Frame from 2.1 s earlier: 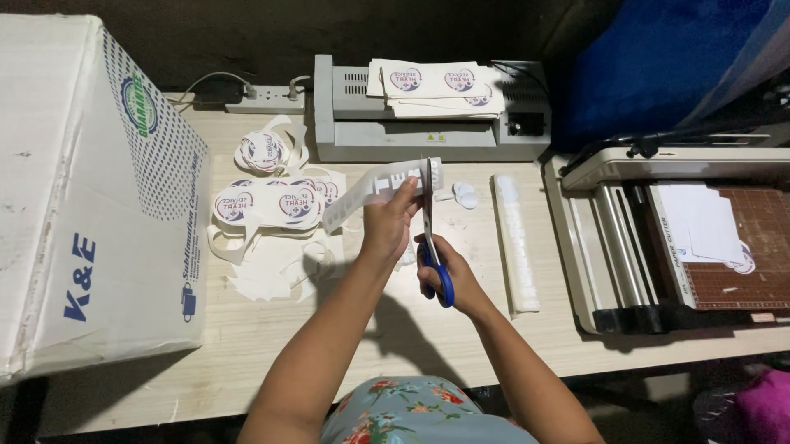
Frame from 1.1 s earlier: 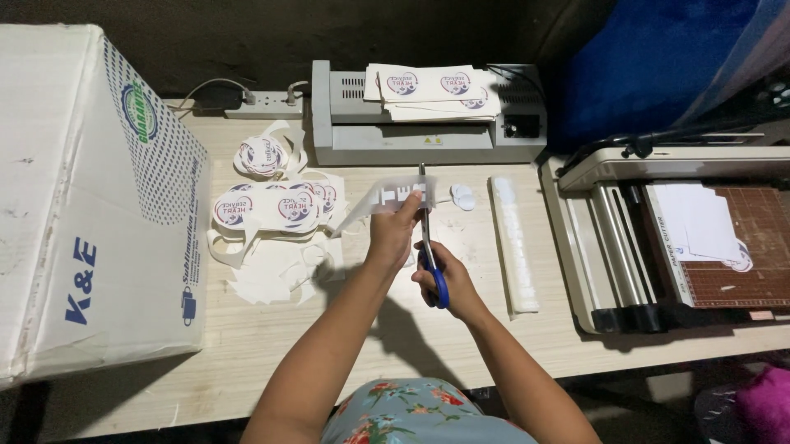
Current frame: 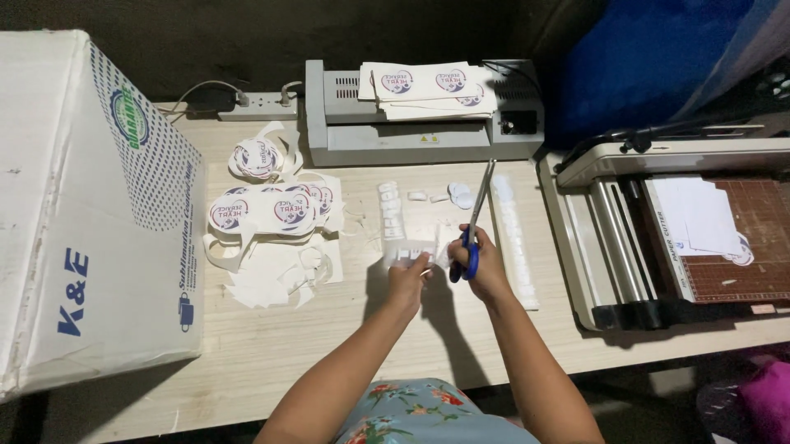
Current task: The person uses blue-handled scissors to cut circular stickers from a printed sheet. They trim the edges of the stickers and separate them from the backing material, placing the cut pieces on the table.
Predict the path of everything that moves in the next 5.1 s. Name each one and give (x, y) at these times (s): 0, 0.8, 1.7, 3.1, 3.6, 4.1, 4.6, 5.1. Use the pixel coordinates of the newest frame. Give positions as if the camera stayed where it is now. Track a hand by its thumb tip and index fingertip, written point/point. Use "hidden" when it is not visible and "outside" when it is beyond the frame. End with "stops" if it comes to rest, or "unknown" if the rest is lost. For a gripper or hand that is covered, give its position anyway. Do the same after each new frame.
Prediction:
blue-handled scissors: (473, 228) (466, 189) (439, 252) (444, 265) (431, 273) (410, 263) (423, 200) (432, 171)
translucent strip with white letters: (407, 254) (404, 291) stops
small translucent number sticker: (442, 250) (436, 225) (420, 185) (436, 210) (421, 216) (413, 221) (407, 224) (413, 192)
left hand: (427, 254)/(428, 255) (424, 232)/(431, 237) (415, 191)/(415, 194) (436, 215)/(433, 217) (420, 221)/(418, 223) (325, 250)/(320, 253) (398, 226)/(399, 224) (413, 232)/(410, 215)
right hand: (452, 248)/(460, 227) (442, 214)/(450, 189) (434, 301)/(419, 245) (427, 295)/(428, 267) (416, 304)/(418, 278) (406, 278)/(400, 272) (409, 220)/(413, 202) (422, 186)/(429, 175)

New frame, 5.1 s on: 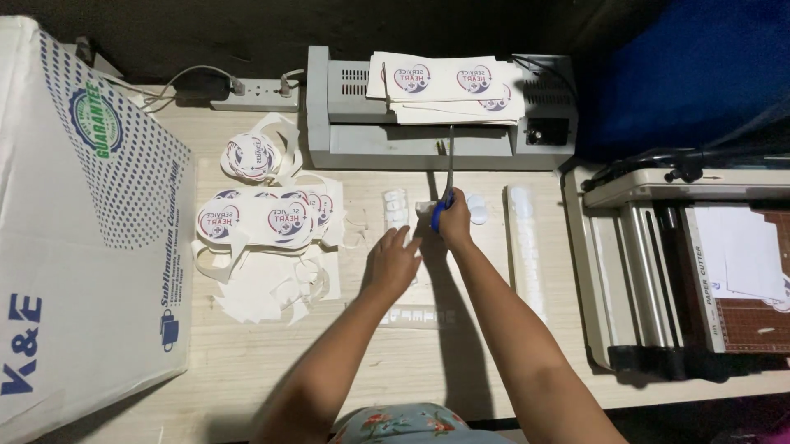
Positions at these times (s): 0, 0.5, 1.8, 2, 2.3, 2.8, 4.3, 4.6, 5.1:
blue-handled scissors: (448, 187) (446, 192) (442, 307) (443, 309) (464, 301) (479, 254) (480, 259) (450, 302) (424, 320)
translucent strip with white letters: (410, 316) (410, 316) (410, 316) (410, 316) (408, 301) (387, 273) (409, 249) (384, 241) (376, 248)
left hand: (420, 257)/(418, 238) (412, 273)/(411, 250) (389, 317)/(383, 291) (363, 316)/(356, 290) (340, 311)/(329, 298) (428, 286)/(428, 281) (427, 279)/(434, 271) (399, 256)/(399, 242) (399, 258)/(401, 252)
right hand: (435, 204)/(444, 190) (437, 204)/(447, 194) (450, 325)/(447, 299) (456, 328)/(449, 301) (461, 316)/(460, 290) (453, 287)/(462, 245) (443, 270)/(463, 244) (428, 344)/(433, 286) (418, 383)/(409, 304)

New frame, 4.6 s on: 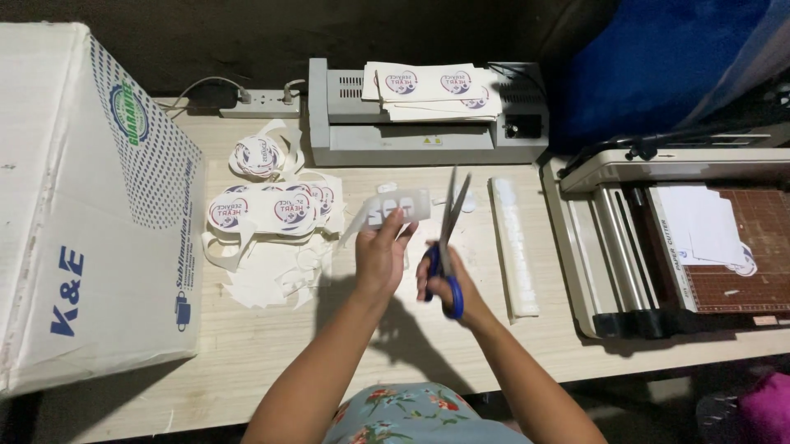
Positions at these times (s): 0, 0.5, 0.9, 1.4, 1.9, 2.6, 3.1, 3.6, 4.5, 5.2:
blue-handled scissors: (444, 249) (423, 265) (417, 268) (419, 265) (414, 268) (460, 240) (456, 222) (467, 212) (452, 181) (443, 197)
translucent strip with white letters: (383, 210) (377, 215) (368, 215) (372, 221) (368, 221) (356, 210) (384, 220) (379, 221) stops
small translucent sticker piece: hidden hidden hidden hidden hidden hidden (421, 238) (432, 217) (436, 201) (433, 201)
left hand: (398, 213)/(397, 204) (398, 213)/(399, 209) (394, 214)/(396, 210) (398, 219)/(403, 213) (397, 221)/(400, 215) (398, 222)/(387, 208) (411, 230)/(409, 219) (408, 230)/(403, 220) (393, 234)/(389, 229) (393, 233)/(391, 228)
right hand: (428, 282)/(428, 242) (422, 310)/(408, 261) (403, 302)/(404, 271) (408, 298)/(405, 268) (398, 300)/(402, 275) (432, 260)/(443, 235) (426, 241)/(441, 218) (444, 224)/(452, 208) (442, 197)/(453, 183) (424, 216)/(432, 198)

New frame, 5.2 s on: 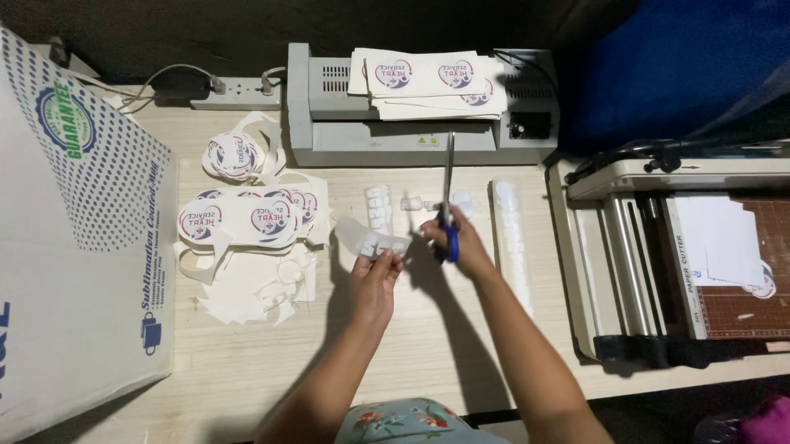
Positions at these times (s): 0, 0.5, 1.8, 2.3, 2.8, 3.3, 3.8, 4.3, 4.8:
blue-handled scissors: (447, 207) (437, 260) (438, 269) (403, 319) (406, 313) (411, 311) (410, 311) (406, 312) (410, 318)
translucent strip with white letters: (369, 241) (368, 246) (386, 245) (376, 215) (376, 213) (390, 222) (392, 227) (390, 220) (394, 244)
left hand: (389, 250)/(387, 244) (369, 252)/(371, 242) (399, 267)/(401, 217) (392, 256)/(388, 196) (393, 256)/(389, 197) (403, 273)/(404, 216) (403, 288)/(406, 230) (398, 301)/(402, 244) (399, 317)/(407, 261)
right hand: (424, 229)/(435, 206) (407, 288)/(420, 257) (410, 306)/(421, 259) (405, 383)/(383, 310) (393, 357)/(388, 314) (398, 350)/(395, 309) (394, 349)/(396, 311) (388, 348)/(393, 313) (392, 347)/(394, 319)

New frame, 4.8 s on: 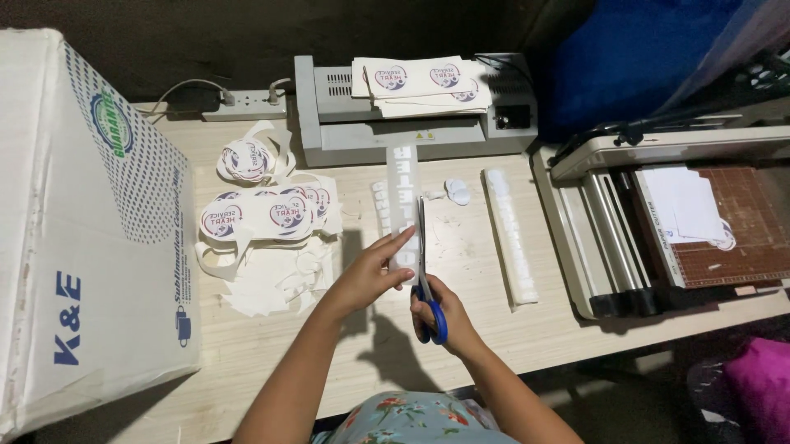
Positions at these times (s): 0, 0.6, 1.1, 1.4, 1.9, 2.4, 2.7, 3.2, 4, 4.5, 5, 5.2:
blue-handled scissors: (423, 277) (421, 274) (426, 264) (428, 258) (399, 255) (349, 252) (406, 218) (475, 204) (448, 187) (438, 228) (416, 266) (416, 265)
translucent strip with white letters: (404, 210) (398, 217) (408, 223) (411, 233) (384, 253) (332, 267) (365, 269) (350, 228) (428, 217) (365, 177) (365, 155) (367, 161)
left hand: (414, 274)/(416, 225) (411, 283)/(410, 234) (415, 290)/(418, 242) (423, 302)/(423, 252) (403, 310)/(397, 266) (356, 302)/(343, 268) (357, 280)/(358, 244) (386, 244)/(394, 227) (422, 261)/(423, 244) (389, 216)/(384, 184) (389, 212)/(385, 172) (389, 211)/(385, 172)
right hand: (411, 301)/(408, 283) (408, 296)/(405, 280) (415, 282)/(410, 268) (417, 277)/(413, 258) (389, 267)/(383, 260) (347, 260)/(341, 259) (388, 266)/(388, 208) (443, 236)/(453, 201) (423, 213)/(427, 194) (441, 270)/(419, 225) (427, 312)/(399, 272) (426, 308)/(397, 271)

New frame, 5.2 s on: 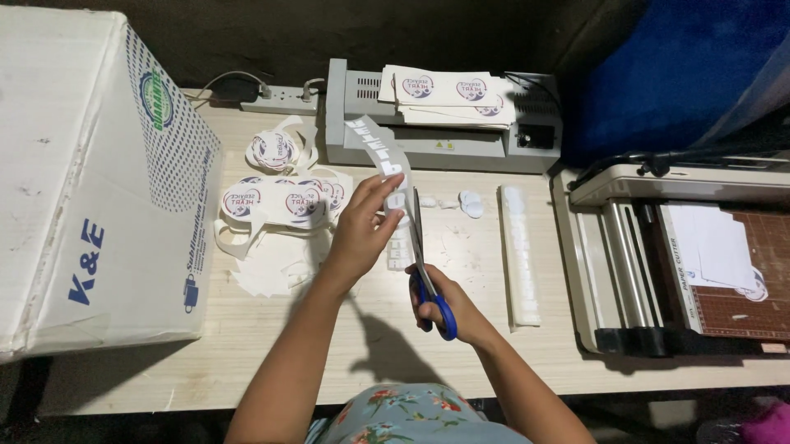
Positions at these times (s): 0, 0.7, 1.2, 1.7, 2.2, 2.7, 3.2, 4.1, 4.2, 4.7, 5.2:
blue-handled scissors: (422, 270) (425, 273) (429, 271) (425, 272) (430, 267) (442, 260) (430, 252) (431, 245) (427, 234) (433, 209) (432, 215)
translucent strip with white letters: (388, 164) (400, 179) (409, 183) (402, 193) (417, 194) (430, 218) (412, 268) (407, 264) (404, 249) (396, 225) (392, 224)
left hand: (403, 214)/(403, 176) (406, 226)/(407, 186) (412, 240)/(417, 201) (406, 243)/(413, 206) (412, 255)/(422, 219) (422, 283)/(433, 247) (409, 322)/(418, 287) (400, 240)/(402, 249) (397, 227)/(397, 229) (404, 246)/(400, 226) (399, 250)/(389, 228)
right hand: (425, 312)/(403, 275) (415, 305)/(408, 278) (418, 301)/(414, 277) (414, 299)/(410, 280) (418, 292)/(415, 275) (427, 278)/(421, 262) (421, 263)/(415, 259) (410, 268)/(423, 242) (407, 254)/(420, 233) (434, 231)/(439, 205) (440, 231)/(439, 209)

